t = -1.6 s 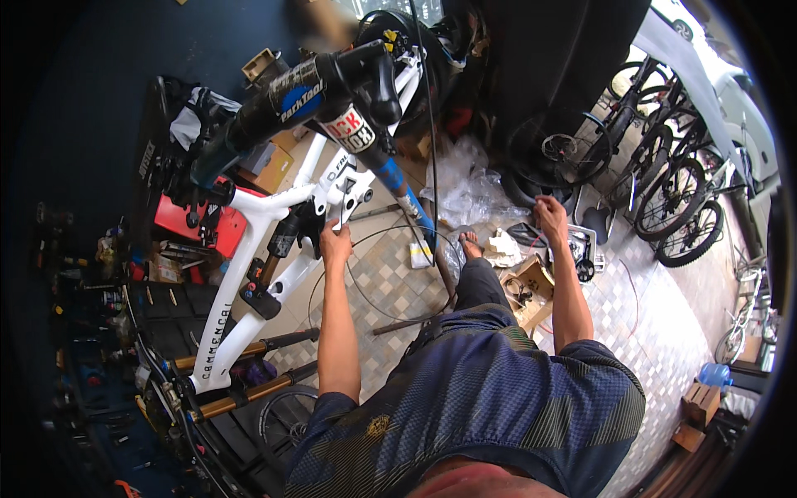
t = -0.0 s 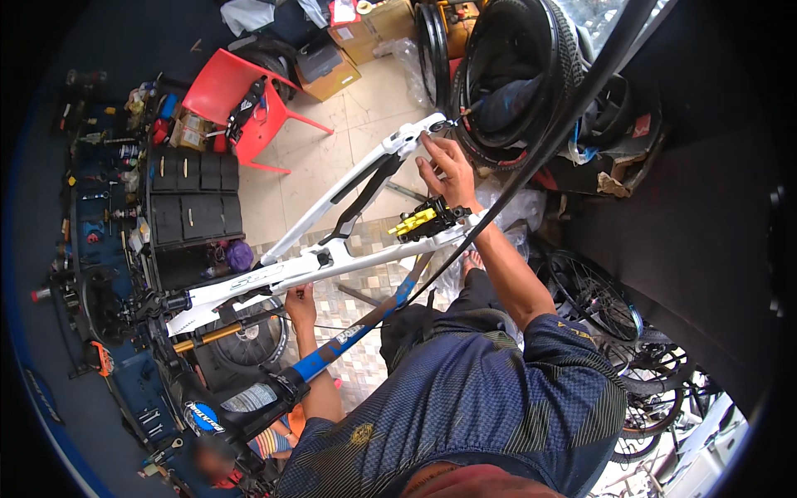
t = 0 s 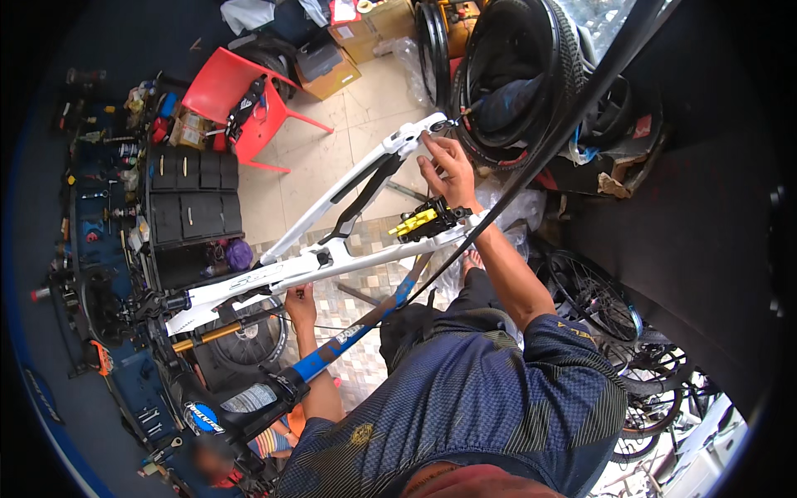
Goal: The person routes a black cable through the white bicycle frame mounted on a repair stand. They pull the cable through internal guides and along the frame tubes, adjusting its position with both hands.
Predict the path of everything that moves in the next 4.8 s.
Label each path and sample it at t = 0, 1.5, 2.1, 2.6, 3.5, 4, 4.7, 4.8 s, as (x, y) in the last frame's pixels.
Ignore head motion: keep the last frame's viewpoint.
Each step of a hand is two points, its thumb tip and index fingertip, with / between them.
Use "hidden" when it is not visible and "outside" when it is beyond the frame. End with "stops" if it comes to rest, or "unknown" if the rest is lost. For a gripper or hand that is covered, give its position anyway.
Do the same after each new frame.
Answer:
thin black cable: (334, 329) (333, 335) (354, 352) (356, 355) (352, 352) (357, 352) (355, 349) (351, 348)
left hand: (309, 281)/(304, 287) (312, 280)/(310, 287) (315, 282)/(316, 286) (321, 283)/(322, 287) (324, 277)/(324, 281) (328, 275)/(331, 275) (333, 271)/(343, 271) (330, 279)/(341, 279)
right hand: (424, 159)/(425, 135) (424, 131)/(417, 127) (432, 142)/(437, 133) (425, 167)/(433, 127) (425, 145)/(437, 131) (437, 134)/(446, 132) (488, 124)/(484, 116) (485, 124)/(472, 114)

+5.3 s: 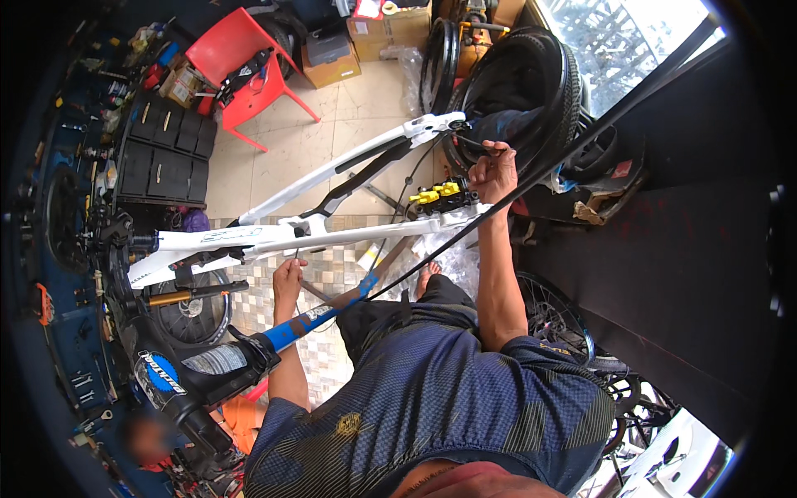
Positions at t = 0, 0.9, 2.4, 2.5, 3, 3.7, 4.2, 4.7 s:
right hand: (516, 153)/(495, 143) (480, 148)/(478, 167) (512, 162)/(488, 182) (508, 164)/(487, 185) (486, 169)/(477, 197) (491, 167)/(484, 193) (527, 163)/(496, 173) (522, 163)/(483, 161)

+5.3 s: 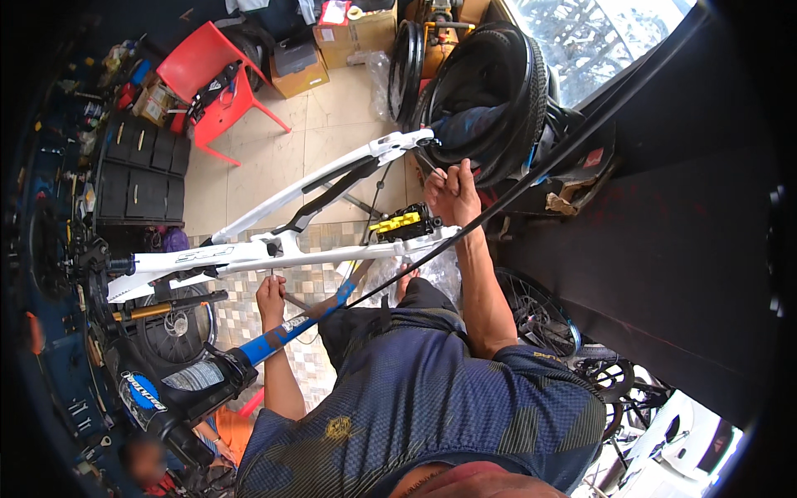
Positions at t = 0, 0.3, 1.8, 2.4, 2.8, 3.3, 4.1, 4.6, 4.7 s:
thin black cable: (306, 344) (305, 344) (304, 343) (297, 342) (296, 343) (287, 355) stops
left hand: (273, 275)/(283, 282) (273, 274)/(283, 281) (274, 275)/(285, 283) (267, 271)/(274, 275) (268, 268)/(271, 278) (256, 286)/(259, 300) (253, 290)/(257, 299) (251, 285)/(252, 286) (246, 286)/(247, 287)
right hand: (471, 160)/(457, 191) (465, 162)/(456, 194) (448, 165)/(453, 194) (494, 157)/(460, 149) (475, 152)/(458, 147) (435, 157)/(422, 156) (428, 165)/(431, 158) (428, 164)/(425, 155) (427, 163)/(423, 155)

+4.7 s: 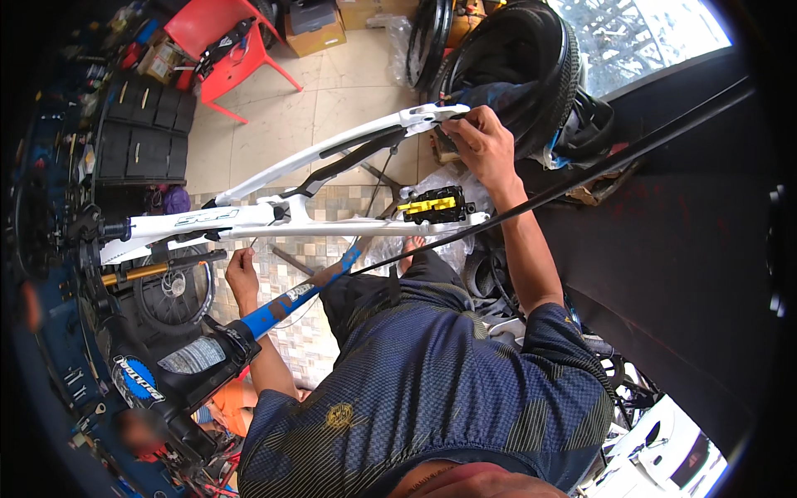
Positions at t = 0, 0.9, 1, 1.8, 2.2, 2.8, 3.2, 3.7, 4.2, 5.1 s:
thin black cable: (286, 326) (275, 353) (276, 360) (282, 407) (288, 400) (284, 406) (260, 419) (279, 402) (277, 382) (280, 247)
left hand: (248, 250)/(249, 251) (249, 308)/(259, 308) (246, 310)/(255, 303) (222, 277)/(215, 262) (234, 271)/(233, 289) (253, 287)/(262, 292) (190, 312)/(184, 297) (249, 269)/(242, 253) (258, 239)/(257, 241) (280, 246)/(286, 257)

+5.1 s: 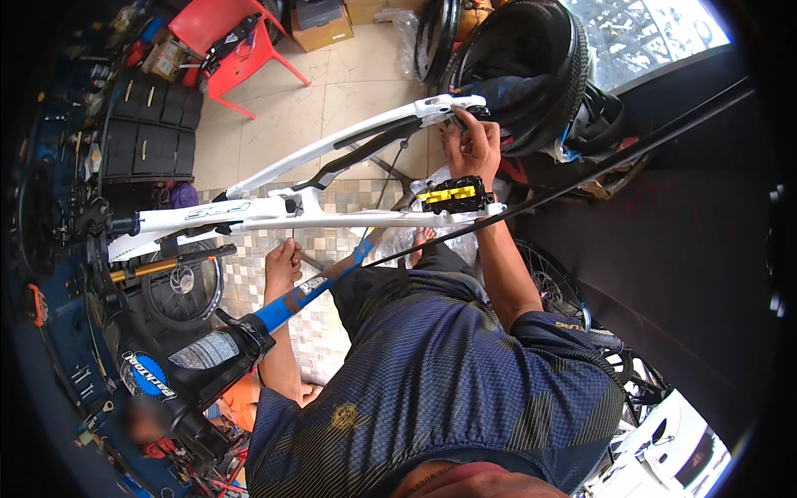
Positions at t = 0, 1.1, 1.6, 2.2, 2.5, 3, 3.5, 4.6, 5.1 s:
thin black cable: (293, 239) (283, 241) (235, 287) (234, 288) (234, 288) (265, 238) stops
left hand: (291, 239)/(298, 250) (283, 245)/(284, 251) (267, 242)/(266, 237) (268, 240)/(265, 241) (268, 240)/(264, 241) (260, 245)/(257, 244) (257, 240)/(253, 240) (254, 237)/(251, 236) (252, 233)/(255, 227)
right hand: (453, 129)/(459, 110) (452, 126)/(462, 116) (455, 121)/(461, 112) (454, 133)/(462, 112) (453, 125)/(462, 113) (454, 122)/(457, 115) (448, 141)/(450, 122) (462, 139)/(442, 112) (466, 140)/(446, 113)

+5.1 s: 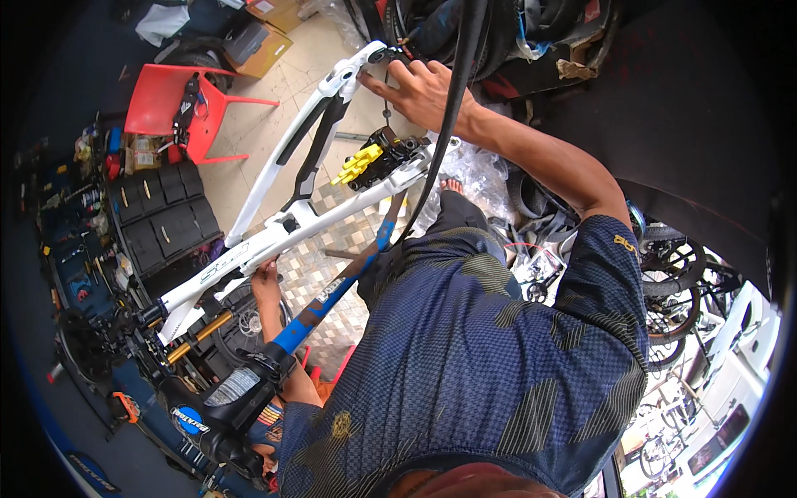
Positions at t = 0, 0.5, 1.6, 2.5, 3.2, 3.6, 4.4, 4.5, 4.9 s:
thin black cable: (269, 266) (274, 265) (284, 260) (273, 267) stops
right hand: (401, 89)/(362, 76) (391, 93)/(360, 78) (394, 92)/(358, 72) (388, 91)/(366, 72) (364, 68)/(356, 69) (362, 65)/(356, 63) stops

